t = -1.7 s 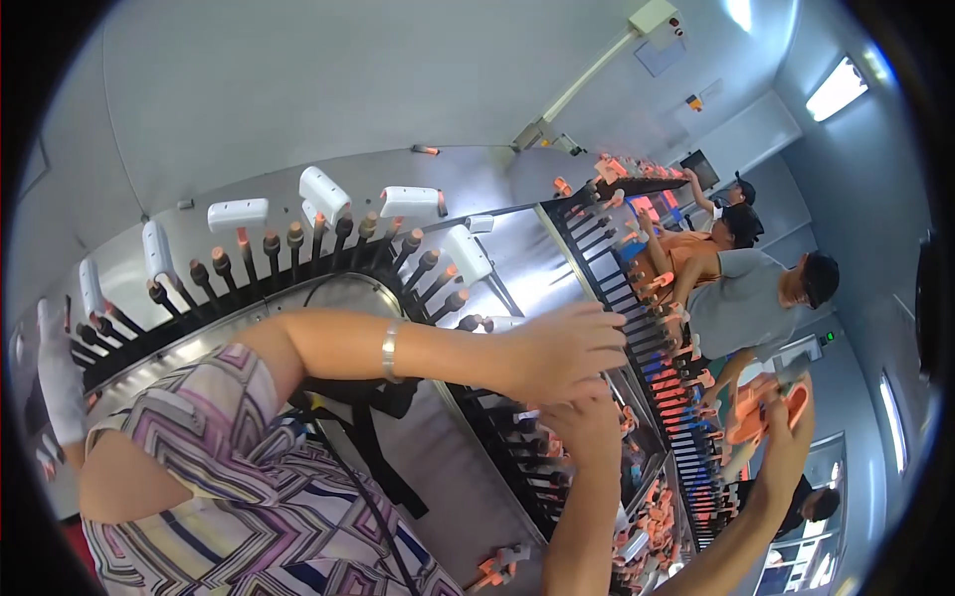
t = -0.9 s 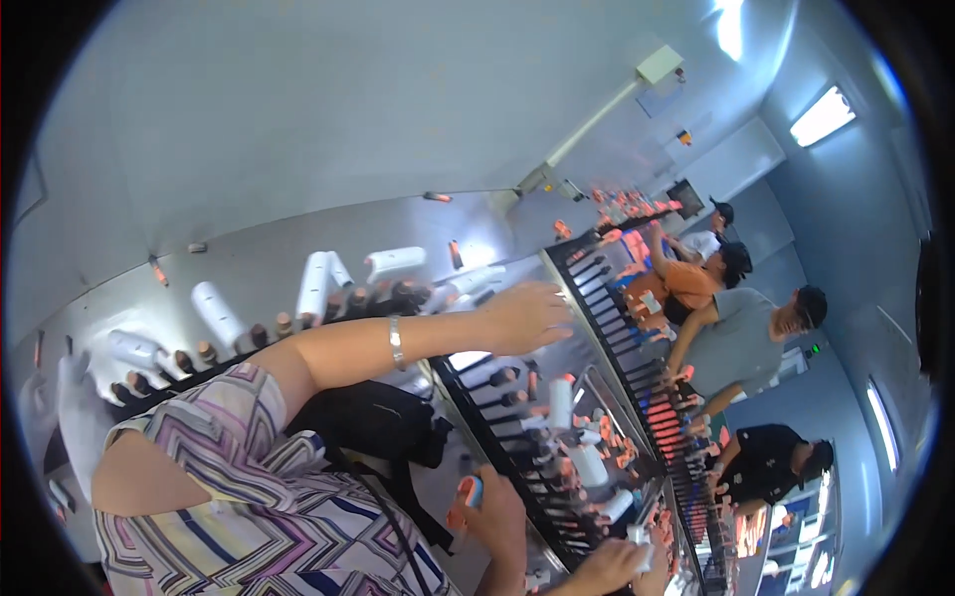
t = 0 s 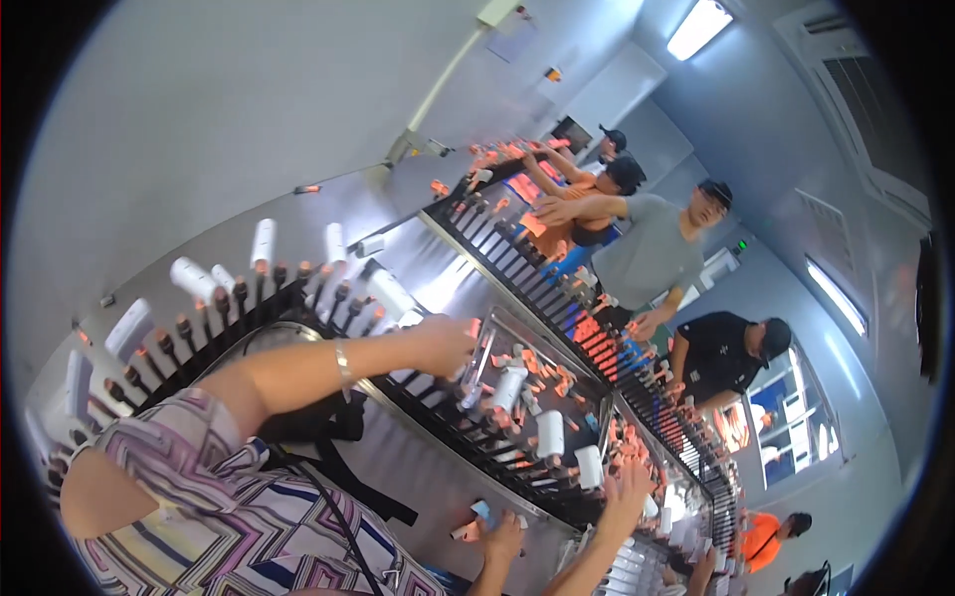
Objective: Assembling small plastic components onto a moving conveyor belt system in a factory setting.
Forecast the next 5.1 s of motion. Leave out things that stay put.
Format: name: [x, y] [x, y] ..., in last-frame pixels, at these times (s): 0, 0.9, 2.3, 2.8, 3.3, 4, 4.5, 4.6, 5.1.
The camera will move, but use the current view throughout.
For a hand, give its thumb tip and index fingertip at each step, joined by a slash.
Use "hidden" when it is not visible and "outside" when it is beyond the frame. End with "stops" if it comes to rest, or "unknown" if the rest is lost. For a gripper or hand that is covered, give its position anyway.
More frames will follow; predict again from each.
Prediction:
orange and grey T-shaped fixture: hidden [535, 560] [555, 551] [581, 554] [593, 552] stops
left hand: [458, 373]/[463, 349] [600, 446]/[620, 410] [658, 486]/[681, 449] [673, 486]/[686, 457] [670, 491]/[687, 462] [653, 503]/[657, 483] [691, 514]/[706, 488] [664, 517]/[669, 495] [678, 517]/[676, 501]
right hand: [467, 516]/[476, 507] [577, 577]/[586, 571] [547, 560]/[555, 562] [576, 556]/[578, 560] [653, 564]/[658, 560] [642, 566]/[651, 557] [652, 563]/[660, 559] [653, 566]/[660, 563] [642, 572]/[644, 570]

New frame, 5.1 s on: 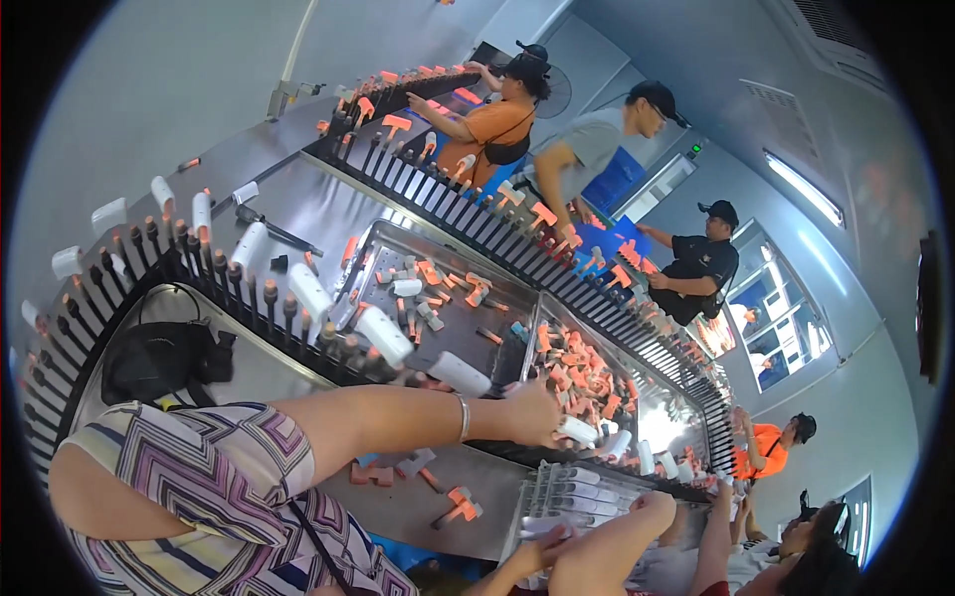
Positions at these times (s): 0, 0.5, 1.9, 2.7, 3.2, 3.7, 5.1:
grey-headed orange T-shaped fixture: [416, 463] [416, 463] [416, 463] [416, 463] [416, 463] [412, 447] [427, 506]
white curved plastic shell: [546, 527] [478, 544] [482, 558] [479, 514] [472, 506] stops
left hand: [569, 449]/[565, 420] [571, 438]/[568, 400] [438, 513]/[446, 507] [420, 516]/[431, 510] [449, 500]/[458, 490] [403, 475]/[406, 472] [371, 508]/[385, 496]
right hand: [546, 535]/[555, 532] [513, 545]/[500, 532] [493, 554]/[499, 547] [466, 509]/[471, 498] [595, 512]/[598, 512] [574, 501]/[572, 493] [436, 531]/[439, 507]

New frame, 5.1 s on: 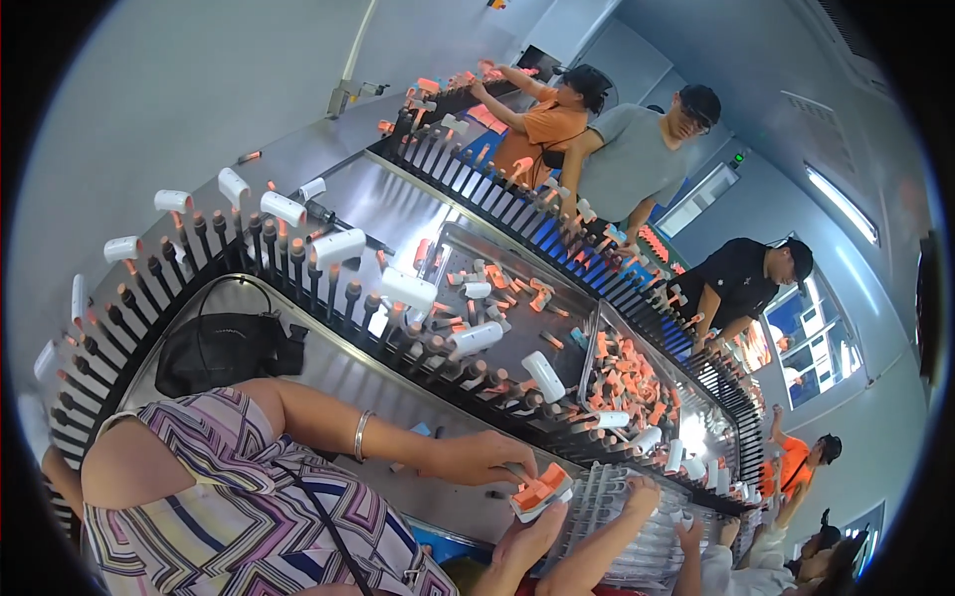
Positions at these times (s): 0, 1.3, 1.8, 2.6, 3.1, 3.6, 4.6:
blue-headed orange T-shaped fixture: [421, 431] [421, 431] [421, 431] [438, 437] [451, 441] [493, 464] [519, 475]
grey-headed orange T-shaped fixture: [537, 487] [483, 469] stops
white curved plastic shell: [545, 502] [494, 468] stops
white curved plastic shell: hidden hidden hidden [651, 490] [528, 488] [507, 476] [535, 478]
left hand: [517, 486]/[530, 474] [545, 393]/[529, 364] [544, 409]/[524, 375] [416, 452]/[414, 440] [407, 439]/[409, 434] [412, 454]/[404, 474] [410, 454]/[418, 448]
right hand: [559, 505]/[556, 485] [495, 470]/[502, 471] [633, 496]/[642, 492] [649, 493]/[655, 497] [529, 493]/[533, 482] [472, 471]/[486, 448] [519, 466]/[531, 465]

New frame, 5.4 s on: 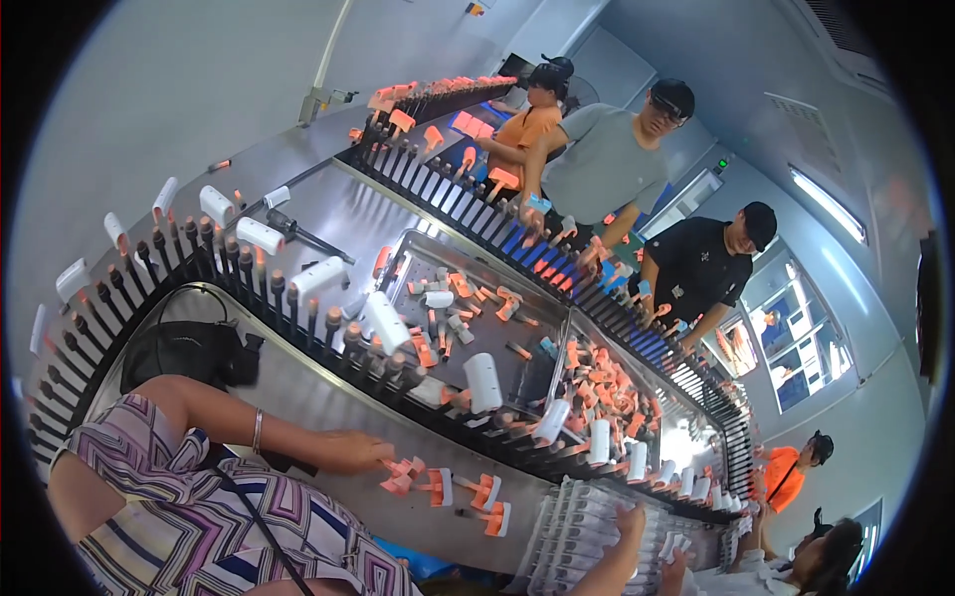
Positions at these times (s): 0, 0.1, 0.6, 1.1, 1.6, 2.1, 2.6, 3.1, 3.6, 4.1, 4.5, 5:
salmon T-shaped fixture: [401, 475] [417, 477] [436, 456] [373, 455] [310, 479] [225, 476] [225, 476] [306, 470] [309, 470] [325, 477] [325, 485] [350, 496]
white curved plastic shell: hidden hidden hidden [636, 511] [490, 524] [455, 518] [453, 508] [426, 515] [429, 500] [419, 500] [402, 506] [399, 513]
left hand: [380, 471]/[384, 462] [394, 474]/[397, 463] [404, 457]/[413, 446] [360, 463]/[380, 452] [301, 471]/[316, 468] [347, 389]/[361, 295] [296, 381]/[309, 347] [293, 473]/[299, 462] [272, 467]/[274, 458] [256, 466]/[250, 488] [238, 480]/[230, 493] [239, 496]/[235, 505]
right hand: [615, 505]/[639, 500] [615, 505]/[642, 500] [620, 509]/[634, 507] [632, 524]/[623, 530] [437, 537]/[446, 525] [373, 535]/[388, 522] [350, 504]/[362, 481] [337, 531]/[363, 511] [327, 504]/[358, 486] [296, 506]/[324, 480] [263, 507]/[297, 482] [260, 508]/[294, 485]

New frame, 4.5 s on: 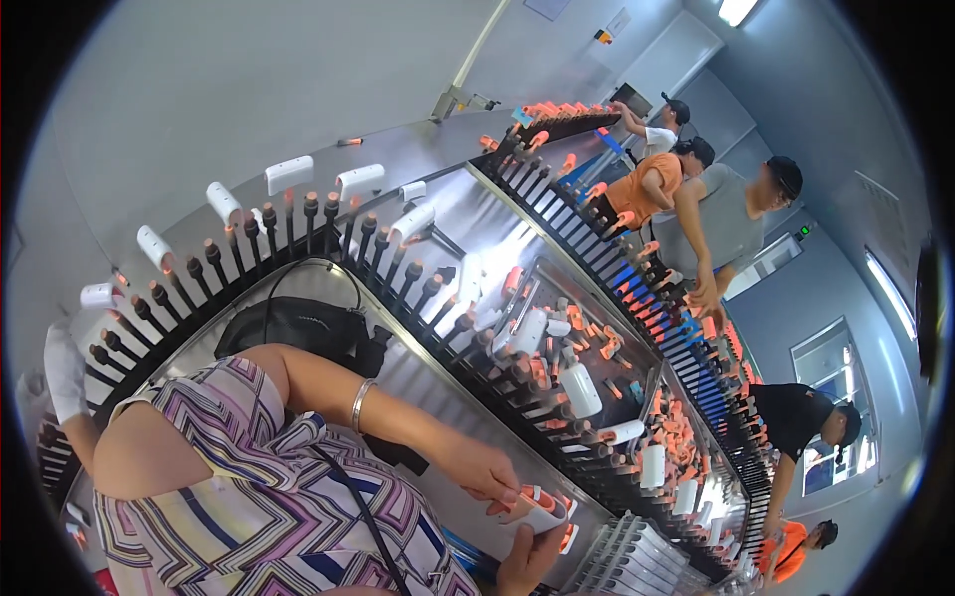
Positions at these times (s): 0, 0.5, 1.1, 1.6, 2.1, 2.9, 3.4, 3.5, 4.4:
salmon T-shaped fixture: [537, 501] [543, 509] [551, 519] [532, 477] [495, 467] stops
white curved plastic shell: [539, 517] [534, 523] [528, 502] [523, 486] [504, 464] stops
left hand: [514, 505]/[486, 515] [521, 519]/[491, 525] [529, 525]/[518, 520] [512, 481]/[494, 487] [611, 398]/[635, 370] [578, 364]/[570, 350] [631, 392]/[657, 353] [658, 421]/[691, 386] [683, 438]/[698, 416]
right hand: [517, 524]/[545, 501] [508, 525]/[547, 504] [608, 571]/[629, 524] [509, 485]/[538, 471] [506, 470]/[530, 469] [642, 415]/[686, 397] [710, 444]/[750, 439] [723, 453]/[757, 456] [678, 470]/[693, 463]

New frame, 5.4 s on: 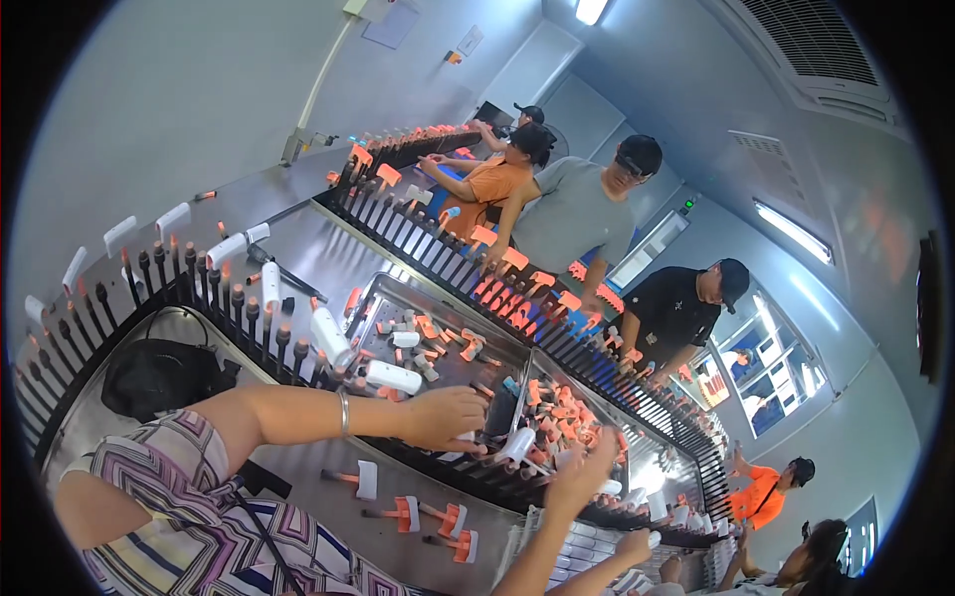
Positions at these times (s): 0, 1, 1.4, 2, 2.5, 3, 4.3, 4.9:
left hand: [470, 452]/[472, 427] [466, 448]/[460, 431] [418, 392]/[403, 387] [427, 424]/[424, 400] [371, 376]/[359, 367] [441, 433]/[454, 394] [419, 436]/[432, 395] [469, 434]/[454, 421]
right hand: [576, 447]/[602, 434] [492, 426]/[493, 437] [566, 444]/[595, 438] [446, 430]/[478, 413] [546, 454]/[572, 456] [464, 441]/[495, 436] [538, 461]/[564, 460] [611, 461]/[640, 454]

